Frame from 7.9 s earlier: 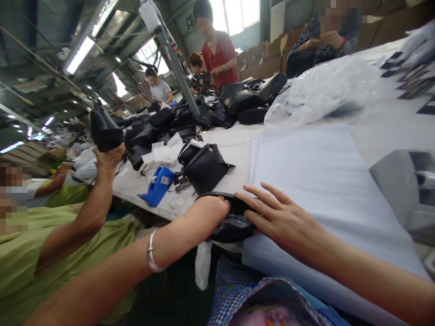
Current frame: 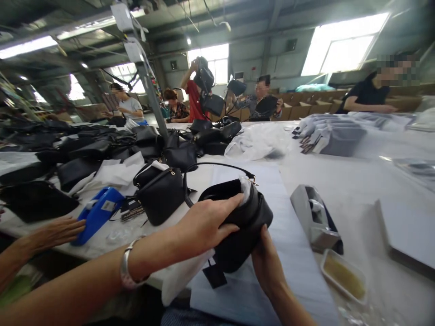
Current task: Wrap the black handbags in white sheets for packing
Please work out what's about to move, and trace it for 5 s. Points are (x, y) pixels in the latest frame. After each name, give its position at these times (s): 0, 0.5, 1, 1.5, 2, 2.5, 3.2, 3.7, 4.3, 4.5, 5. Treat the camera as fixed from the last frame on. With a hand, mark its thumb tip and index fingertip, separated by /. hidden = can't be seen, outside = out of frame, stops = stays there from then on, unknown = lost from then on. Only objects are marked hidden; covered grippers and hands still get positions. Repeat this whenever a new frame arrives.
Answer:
black handbag: (239, 225) (249, 238) (241, 245) (238, 243) (239, 243) (242, 246) (250, 248) (249, 248) (251, 253) stops
clear plastic stuffing: (245, 187) (253, 231) (240, 236) (237, 237) (232, 236) (248, 235) hidden hidden hidden hidden hidden
left hand: (235, 233)/(244, 200) (240, 248)/(250, 232) (224, 245)/(227, 225) (218, 245)/(220, 224) (215, 231)/(216, 209) (226, 247)/(213, 199) (258, 234)/(260, 221) (244, 234)/(242, 211) (282, 232)/(284, 227) (286, 228)/(283, 230) (284, 221)/(281, 222)
right hand: (269, 230)/(260, 216) (268, 249)/(257, 229) (260, 246)/(258, 232) (251, 256)/(255, 248) (246, 247)/(241, 240) (293, 249)/(289, 232) (267, 239)/(271, 205) (262, 233)/(262, 214) (261, 234)/(275, 204) (262, 237)/(278, 206) (264, 238)/(269, 212)

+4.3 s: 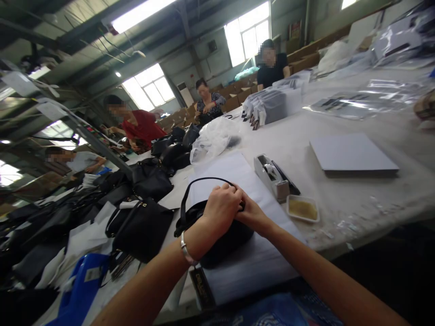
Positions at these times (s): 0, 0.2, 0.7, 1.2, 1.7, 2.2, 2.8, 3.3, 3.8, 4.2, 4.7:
black handbag: (224, 234) (224, 234) (223, 232) (218, 231) (210, 236) (195, 247) (181, 252) (173, 252) (183, 247) (180, 250) (186, 252)
left hand: (239, 203)/(239, 199) (240, 198)/(240, 201) (230, 195)/(230, 197) (184, 220)/(188, 221) (179, 231)/(186, 229) (156, 225)/(154, 217) (165, 243)/(172, 244) (158, 246)/(168, 243) (160, 239)/(160, 224) (167, 249)/(164, 237) (175, 245)/(173, 244)
right hand: (228, 214)/(231, 184) (228, 216)/(234, 184) (229, 216)/(229, 193) (229, 210)/(234, 199) (224, 215)/(226, 199) (214, 218)/(209, 202) (190, 224)/(169, 221) (174, 220)/(151, 212) (181, 204)/(174, 198) (170, 222)/(154, 218) (180, 230)/(158, 236)

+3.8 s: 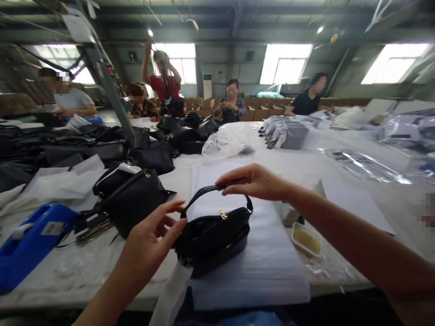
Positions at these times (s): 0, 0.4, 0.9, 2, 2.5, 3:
left hand: (184, 222)/(182, 205) (190, 235)/(186, 221) (189, 233)/(187, 231) (184, 238)/(185, 231) (194, 240)/(196, 243) (197, 235)/(188, 240)
right hand: (227, 194)/(215, 183) (217, 208)/(199, 198) (216, 220)/(195, 218) (203, 226)/(189, 224) (205, 250)/(209, 238) (223, 221)/(213, 215)

